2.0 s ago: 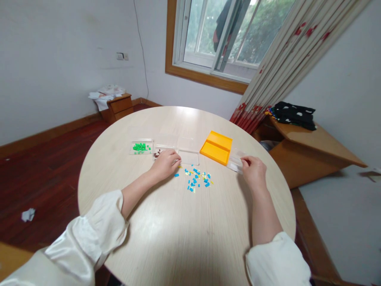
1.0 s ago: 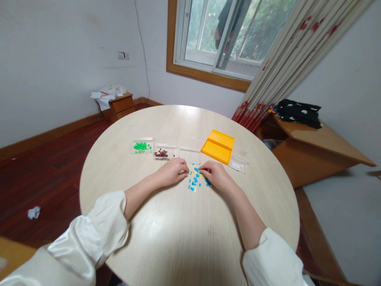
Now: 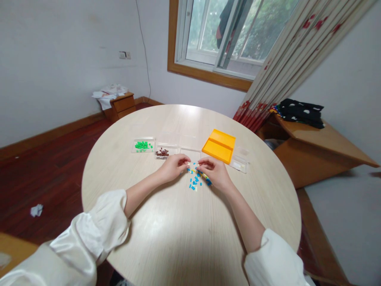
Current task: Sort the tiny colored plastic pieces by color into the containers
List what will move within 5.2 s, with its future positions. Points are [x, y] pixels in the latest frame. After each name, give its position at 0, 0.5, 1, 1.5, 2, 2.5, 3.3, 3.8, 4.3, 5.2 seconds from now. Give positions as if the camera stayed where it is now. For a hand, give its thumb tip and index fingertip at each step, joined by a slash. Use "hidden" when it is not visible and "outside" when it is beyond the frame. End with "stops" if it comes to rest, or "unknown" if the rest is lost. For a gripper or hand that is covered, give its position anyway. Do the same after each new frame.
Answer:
tiny cream plastic pieces: [192, 163] [193, 164] [193, 167] [202, 163] [246, 159] hidden hidden hidden hidden hidden
left hand: [188, 166]/[190, 165] [194, 166]/[192, 163] [195, 167]/[190, 162] [191, 174]/[192, 174] [191, 174]/[192, 175] [191, 175]/[191, 178] [193, 169]/[193, 171] [195, 170]/[194, 172] [190, 158]/[190, 161] [195, 166]/[195, 172]
right hand: [196, 167]/[198, 164] [197, 167]/[195, 161] [193, 168]/[190, 169] [202, 163]/[200, 164] [245, 157]/[244, 158] [234, 159]/[229, 158] [193, 169]/[192, 171] [194, 167]/[194, 174] [201, 172]/[197, 173] [195, 166]/[192, 167]

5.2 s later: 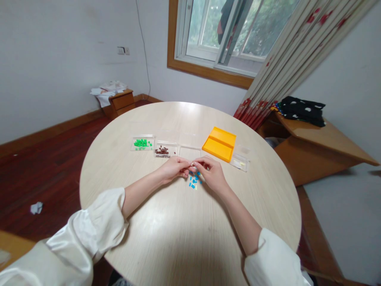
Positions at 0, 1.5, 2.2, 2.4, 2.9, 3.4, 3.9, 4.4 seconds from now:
tiny cream plastic pieces: [191, 164] [192, 163] [207, 158] [242, 150] [249, 156] hidden hidden hidden
left hand: [194, 163]/[195, 169] [195, 164]/[191, 169] [194, 164]/[197, 165] [190, 157]/[192, 158] [189, 159]/[187, 164] [188, 161]/[186, 166] [187, 163]/[188, 166] [192, 167]/[192, 169]
right hand: [194, 163]/[191, 165] [191, 166]/[189, 162] [209, 159]/[206, 159] [241, 152]/[237, 152] [251, 157]/[246, 155] [207, 171]/[203, 172] [213, 167]/[210, 167] [212, 173]/[206, 176]

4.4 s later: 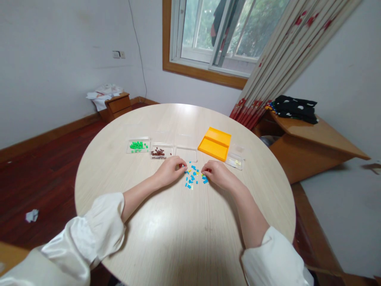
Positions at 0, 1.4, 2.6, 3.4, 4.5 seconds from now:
tiny cream plastic pieces: hidden [188, 167] [185, 169] [185, 168] [181, 155]
left hand: [186, 168]/[187, 170] [191, 169]/[189, 166] [184, 171]/[190, 168] [182, 171]/[189, 166] [179, 155]/[185, 152]
right hand: [206, 172]/[201, 176] [195, 164]/[193, 166] [203, 165]/[199, 166] [199, 173]/[197, 176] [193, 162]/[185, 159]

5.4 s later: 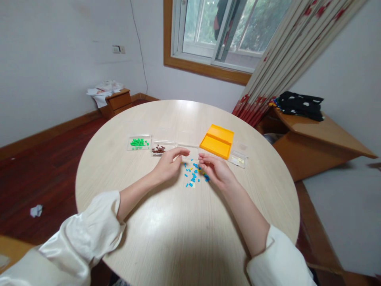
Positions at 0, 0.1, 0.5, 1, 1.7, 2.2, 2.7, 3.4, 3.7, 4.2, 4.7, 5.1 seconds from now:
tiny cream plastic pieces: [204, 161] [215, 158] [242, 158] [238, 160] stops
tiny cream plastic pieces: hidden hidden hidden hidden hidden hidden hidden hidden hidden [219, 151] [197, 160] [189, 166]
left hand: [179, 158]/[190, 155] [179, 159]/[190, 155] [178, 160]/[190, 155] [178, 160]/[190, 156] [179, 160]/[190, 156] [184, 160]/[178, 168] [177, 153]/[172, 162] [177, 153]/[172, 161] [178, 153]/[173, 162] [179, 154]/[173, 162] [187, 165]/[195, 165] [188, 165]/[194, 163]
right hand: [201, 160]/[201, 155] [212, 159]/[213, 153] [248, 153]/[249, 149] [251, 151]/[253, 148] [251, 150]/[257, 145] [214, 169]/[208, 167] [211, 171]/[208, 171] [213, 169]/[213, 172] [215, 168]/[211, 171] [218, 150]/[219, 151] [198, 160]/[195, 162] [201, 160]/[195, 161]

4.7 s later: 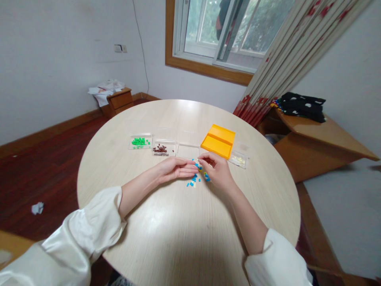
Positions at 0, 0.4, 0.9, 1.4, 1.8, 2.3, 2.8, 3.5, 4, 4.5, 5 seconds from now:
tiny cream plastic pieces: [198, 160] [190, 166] [186, 163] [186, 165] [189, 170] [190, 171] [188, 168] [190, 171] [182, 159] [185, 158] [189, 168]
left hand: [188, 165]/[196, 164] [190, 165]/[195, 163] [186, 162]/[189, 161] [186, 162]/[188, 162] [190, 169]/[195, 169] [189, 173]/[194, 170] [189, 165]/[192, 167] [190, 169]/[195, 172] [182, 158]/[186, 157] [186, 147]/[190, 152] [187, 145]/[192, 149]
right hand: [199, 160]/[197, 161] [202, 160]/[196, 160] [215, 173]/[209, 174] [210, 174]/[207, 177] [201, 166]/[199, 168] [211, 167]/[206, 167] [210, 174]/[208, 174] [193, 169]/[189, 168] [197, 165]/[195, 167] [194, 161]/[183, 158] [193, 160]/[189, 157]

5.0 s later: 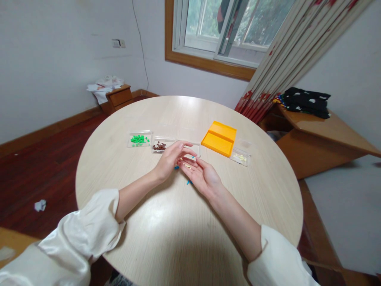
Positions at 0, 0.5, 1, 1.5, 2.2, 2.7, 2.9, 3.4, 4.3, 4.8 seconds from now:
tiny cream plastic pieces: [189, 167] [240, 158] stops
tiny cream plastic pieces: hidden hidden [194, 184] [194, 184] [194, 184] [194, 184] [194, 184] [192, 184] [194, 165] [192, 162]
left hand: [186, 143]/[191, 147] [181, 142]/[185, 147] [182, 142]/[184, 147] [183, 146]/[185, 149] [189, 176]/[192, 179] [189, 179]/[193, 183] [190, 179]/[192, 183] [190, 176]/[191, 179] [191, 167]/[192, 168] [191, 164]/[191, 165]
right hand: [193, 158]/[188, 155] [240, 156]/[236, 153] [248, 155]/[247, 146] unknown

